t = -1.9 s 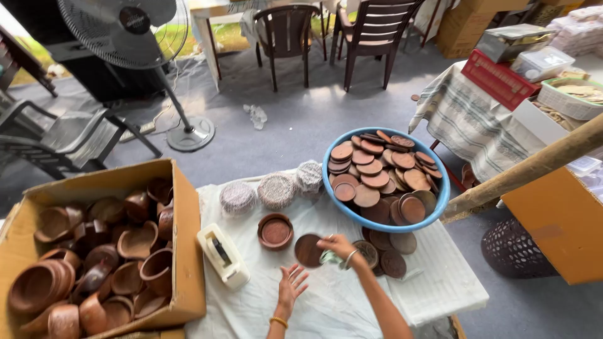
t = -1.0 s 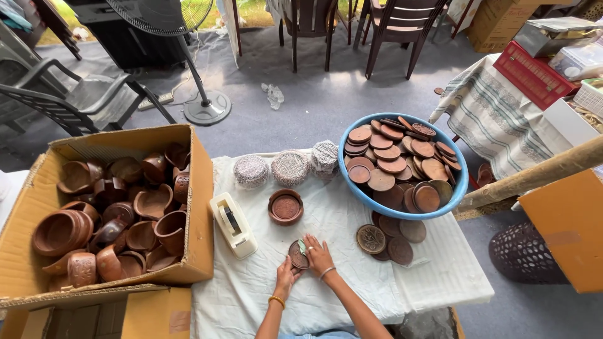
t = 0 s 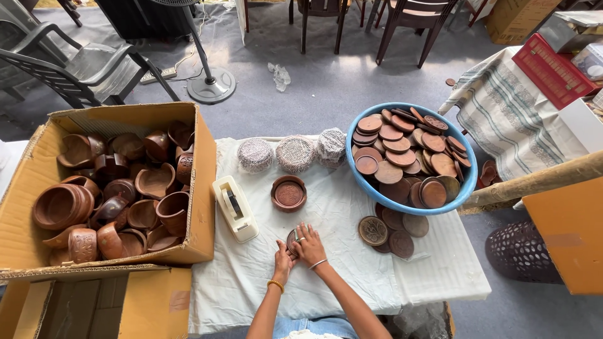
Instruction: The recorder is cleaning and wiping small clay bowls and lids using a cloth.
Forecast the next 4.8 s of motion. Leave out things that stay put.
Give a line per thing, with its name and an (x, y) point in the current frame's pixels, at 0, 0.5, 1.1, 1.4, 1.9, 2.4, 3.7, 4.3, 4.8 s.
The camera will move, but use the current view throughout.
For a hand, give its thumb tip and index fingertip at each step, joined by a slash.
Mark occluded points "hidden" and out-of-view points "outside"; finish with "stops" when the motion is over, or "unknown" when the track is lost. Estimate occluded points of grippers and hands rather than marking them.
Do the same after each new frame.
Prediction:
small green cloth: (299, 234) (302, 239) (292, 247) (296, 234) (293, 235) (292, 238) (291, 239) (295, 239) (295, 240)
left hand: (278, 239)/(295, 240) (274, 239)/(291, 236) (267, 239)/(288, 233) (269, 238)/(289, 233) (265, 240)/(286, 233) (268, 241)/(286, 233) (263, 240)/(283, 233) (265, 241)/(281, 235) (278, 244)/(284, 237)
right hand: (294, 243)/(296, 226) (299, 249)/(299, 229) (291, 262)/(286, 240) (284, 248)/(290, 223) (283, 256)/(289, 224) (283, 252)/(288, 224) (280, 248)/(287, 224) (285, 246)/(295, 221) (286, 248)/(294, 223)

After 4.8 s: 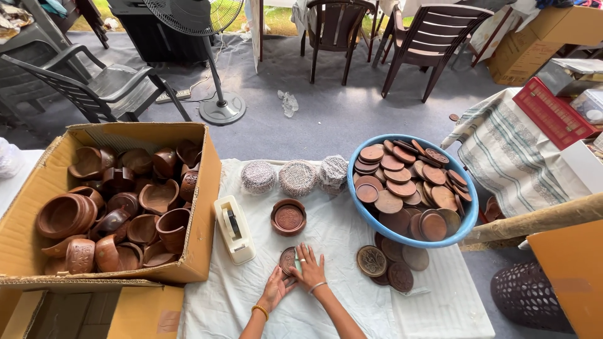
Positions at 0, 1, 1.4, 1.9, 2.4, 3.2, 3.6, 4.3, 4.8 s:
small green cloth: (298, 263) (283, 267) (295, 261) (300, 256) (299, 258) (287, 268) (294, 257) (288, 269) (304, 266)
right hand: (288, 270)/(298, 245) (286, 272)/(279, 264) (293, 270)/(292, 255) (304, 263)/(295, 253) (293, 267)/(298, 247) (285, 289)/(288, 259) (291, 265)/(293, 246) (294, 268)/(284, 261) (289, 266)/(289, 259)

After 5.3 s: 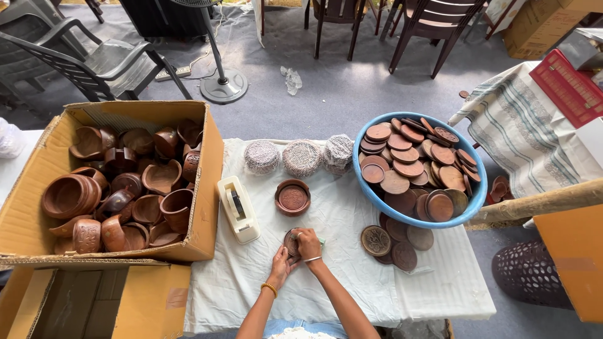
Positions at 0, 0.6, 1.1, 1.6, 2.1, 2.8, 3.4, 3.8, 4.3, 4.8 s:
small green cloth: (309, 240) (316, 240) (308, 237) (320, 240) (322, 247) (299, 231) (297, 233) (302, 229) (291, 241) (301, 229)
left hand: (286, 246)/(291, 240) (285, 246)/(291, 239) (288, 245)/(293, 240) (284, 243)/(294, 243) (285, 246)/(294, 242) (304, 253)/(294, 240) (305, 248)/(297, 235) (307, 245)/(297, 237) (299, 241)/(299, 233) (299, 243)/(299, 234)
right hand: (299, 237)/(292, 231) (292, 240)/(290, 230) (305, 236)/(303, 230) (291, 247)/(296, 227) (293, 263)/(296, 237) (300, 236)/(290, 227) (298, 239)/(291, 227) (299, 236)/(297, 226) (291, 243)/(286, 232) (305, 230)/(304, 221)

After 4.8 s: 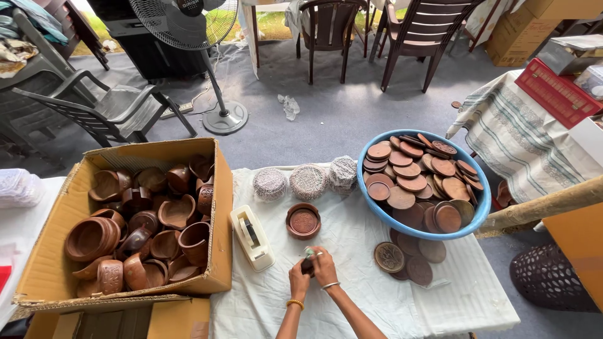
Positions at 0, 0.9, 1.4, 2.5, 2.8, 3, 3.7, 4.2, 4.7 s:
right hand: (313, 254)/(311, 245) (307, 262)/(301, 252) (313, 258)/(308, 247) (317, 255)/(316, 250) (304, 264)/(301, 253) (312, 257)/(312, 246) (307, 265)/(300, 254) (304, 266)/(298, 254) (315, 257)/(312, 248)

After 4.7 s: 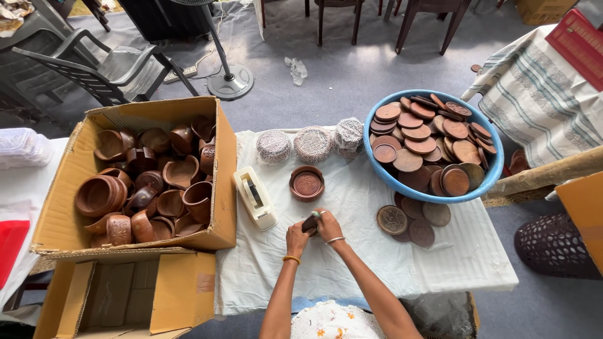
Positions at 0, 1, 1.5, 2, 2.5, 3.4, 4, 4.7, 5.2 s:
left hand: (313, 228)/(309, 222) (307, 230)/(309, 218) (309, 227)/(307, 228) (310, 228)/(307, 228) (308, 229)/(305, 228) (313, 230)/(307, 220) (307, 230)/(292, 212) (307, 231)/(305, 226) (305, 229)/(304, 223)
right hand: (316, 218)/(314, 210) (314, 220)/(312, 212) (308, 225)/(304, 215) (308, 226)/(301, 218) (306, 226)/(300, 218) (316, 218)/(314, 213) (309, 224)/(302, 214) stops

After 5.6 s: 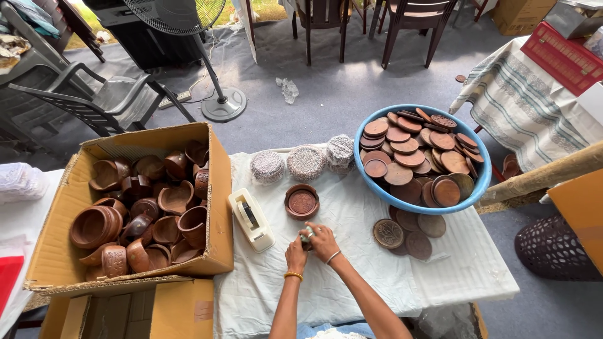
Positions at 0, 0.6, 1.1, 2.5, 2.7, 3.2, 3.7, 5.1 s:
small green cloth: (307, 234) (316, 229) (319, 229) (313, 228) (319, 229) (318, 229) (307, 232) (317, 229)
right hand: (310, 241)/(303, 228) (315, 229)/(315, 223) (316, 228)/(316, 223) (312, 229)/(311, 224) (317, 224)/(317, 222) (317, 229)/(316, 223) (309, 238)/(303, 230) (316, 227)/(314, 221)

